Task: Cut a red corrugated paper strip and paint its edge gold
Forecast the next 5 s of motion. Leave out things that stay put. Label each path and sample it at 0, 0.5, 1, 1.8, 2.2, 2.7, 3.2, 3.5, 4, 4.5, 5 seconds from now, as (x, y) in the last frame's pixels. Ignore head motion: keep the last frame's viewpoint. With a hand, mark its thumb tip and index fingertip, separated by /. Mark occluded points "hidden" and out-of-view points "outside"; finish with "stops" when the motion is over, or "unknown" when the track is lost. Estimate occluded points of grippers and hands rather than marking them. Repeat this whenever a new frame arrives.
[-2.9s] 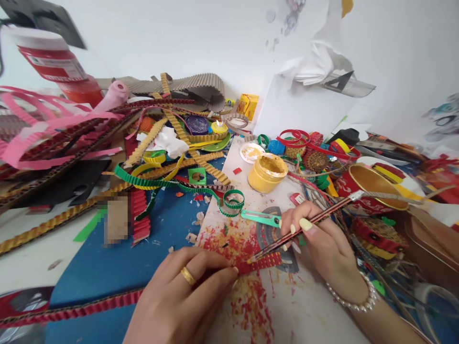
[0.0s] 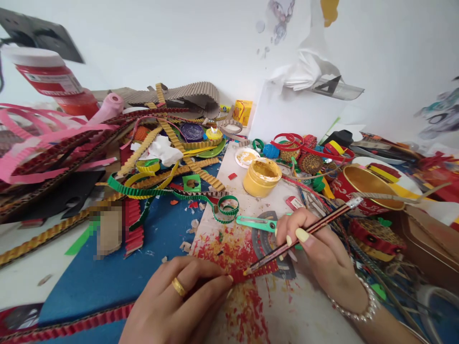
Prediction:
red and black striped pencil: (303, 236) (303, 233) (300, 232) (303, 231) (304, 231) (307, 231) (311, 229) (307, 233) (303, 233) (310, 227) (297, 226)
long red corrugated paper strip: (121, 312) (123, 314) (119, 316) (120, 314) (120, 314) (120, 316) (117, 317) (117, 317) (114, 320) (113, 319) (106, 324)
left hand: (225, 293)/(235, 284) (222, 296)/(232, 281) (219, 290)/(233, 285) (218, 288)/(232, 285) (217, 290)/(233, 285) (218, 290)/(233, 284) (218, 287)/(230, 282) (216, 283)/(230, 277) (218, 284)/(232, 278) (218, 284)/(232, 278) (218, 286)/(223, 262)
right hand: (298, 229)/(290, 247) (300, 223)/(291, 239) (292, 226)/(285, 243) (292, 226)/(284, 243) (293, 226)/(286, 244) (293, 227)/(287, 245) (300, 225)/(291, 240) (294, 228)/(287, 246) (292, 231)/(286, 248) (303, 222)/(292, 236) (293, 219)/(285, 234)

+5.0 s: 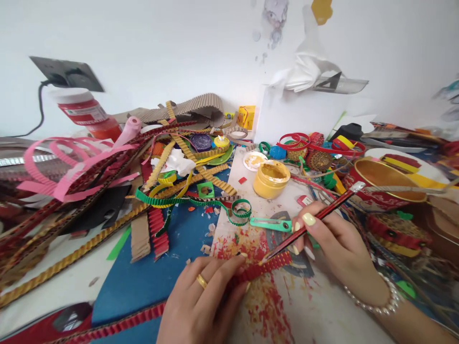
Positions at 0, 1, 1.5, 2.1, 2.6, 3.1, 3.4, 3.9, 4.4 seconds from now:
red and black striped pencil: (312, 224) (309, 225) (311, 226) (313, 225) (317, 228) (318, 228) (321, 225) (321, 220) (320, 218)
right hand: (307, 217)/(300, 231) (297, 220)/(291, 236) (299, 221)/(295, 238) (302, 221)/(295, 236) (307, 225)/(298, 238) (306, 225)/(297, 239) (309, 222)/(300, 237) (318, 210)/(312, 220) (319, 217)/(309, 224)

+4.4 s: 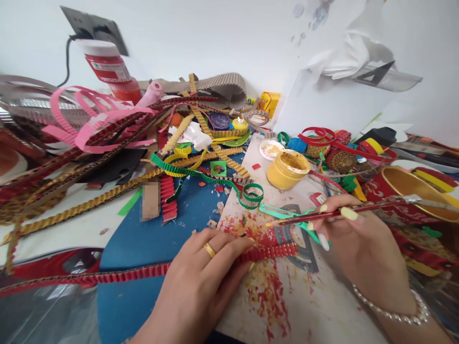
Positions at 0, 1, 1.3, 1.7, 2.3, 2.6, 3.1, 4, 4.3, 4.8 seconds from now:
red and black striped pencil: (343, 211) (326, 217) (327, 216) (329, 219) stops
right hand: (342, 209)/(327, 216) (308, 217)/(307, 228) (310, 218)/(306, 229) (311, 218)/(306, 230) (311, 221)/(308, 232) (310, 221)/(305, 231) (313, 222)/(309, 235) (307, 222)/(300, 228) (308, 222)/(301, 228) (308, 223)/(303, 232)

